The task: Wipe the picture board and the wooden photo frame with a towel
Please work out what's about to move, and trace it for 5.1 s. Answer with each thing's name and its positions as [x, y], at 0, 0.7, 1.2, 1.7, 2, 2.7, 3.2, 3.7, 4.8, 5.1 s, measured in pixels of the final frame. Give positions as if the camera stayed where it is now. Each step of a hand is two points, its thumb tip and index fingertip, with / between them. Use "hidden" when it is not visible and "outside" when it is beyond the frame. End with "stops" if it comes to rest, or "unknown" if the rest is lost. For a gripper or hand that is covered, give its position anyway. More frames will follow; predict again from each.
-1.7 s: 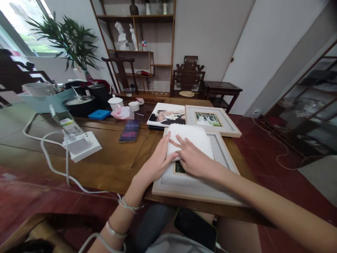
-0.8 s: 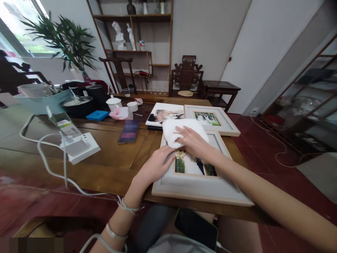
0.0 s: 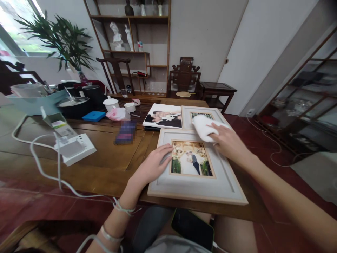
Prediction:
white fluffy towel: [210, 130] [223, 181] [211, 137] [215, 188] [206, 157] [212, 171] [212, 146] [217, 165] [214, 157] [215, 188]
right hand: [219, 141]/[207, 136] [216, 211]/[201, 201] [203, 147]/[196, 141] [212, 217]/[193, 212] [198, 175]/[189, 169] [215, 193]/[197, 192] [220, 160]/[202, 161] [212, 186]/[198, 181] [217, 176]/[199, 174] [223, 224]/[196, 216]

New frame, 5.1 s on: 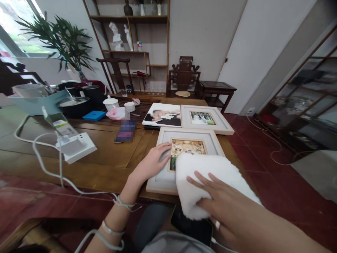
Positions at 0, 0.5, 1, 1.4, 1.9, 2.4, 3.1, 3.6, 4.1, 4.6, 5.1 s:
white fluffy towel: [212, 184] [209, 133] [209, 177] [207, 149] [206, 149] [200, 166] [201, 150] [197, 167] [198, 136] [201, 179] [198, 138]
left hand: [172, 155]/[175, 147] [171, 156]/[175, 148] [172, 155]/[175, 148] [172, 156]/[175, 147] [172, 155]/[175, 147] [170, 153]/[175, 147] [170, 154]/[174, 146] [168, 152]/[174, 145] [168, 153]/[172, 143] [168, 153]/[172, 143] [170, 150]/[173, 140]
right hand: [219, 218]/[193, 211] [208, 145]/[195, 140] [218, 204]/[194, 203] [210, 166]/[193, 164] [208, 169]/[192, 166] [206, 190]/[185, 185] [201, 169]/[186, 166] [201, 191]/[182, 187] [192, 151]/[183, 145] [208, 208]/[186, 207] [194, 154]/[182, 148]

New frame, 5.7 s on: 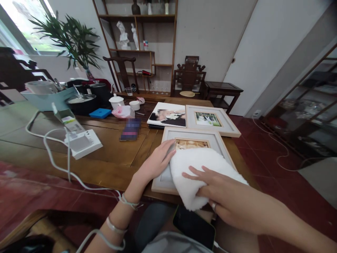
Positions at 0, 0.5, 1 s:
white fluffy towel: [204, 176] [206, 131] [200, 136]
right hand: [215, 202]/[196, 207] [211, 147]/[196, 142] [209, 150]/[194, 152]

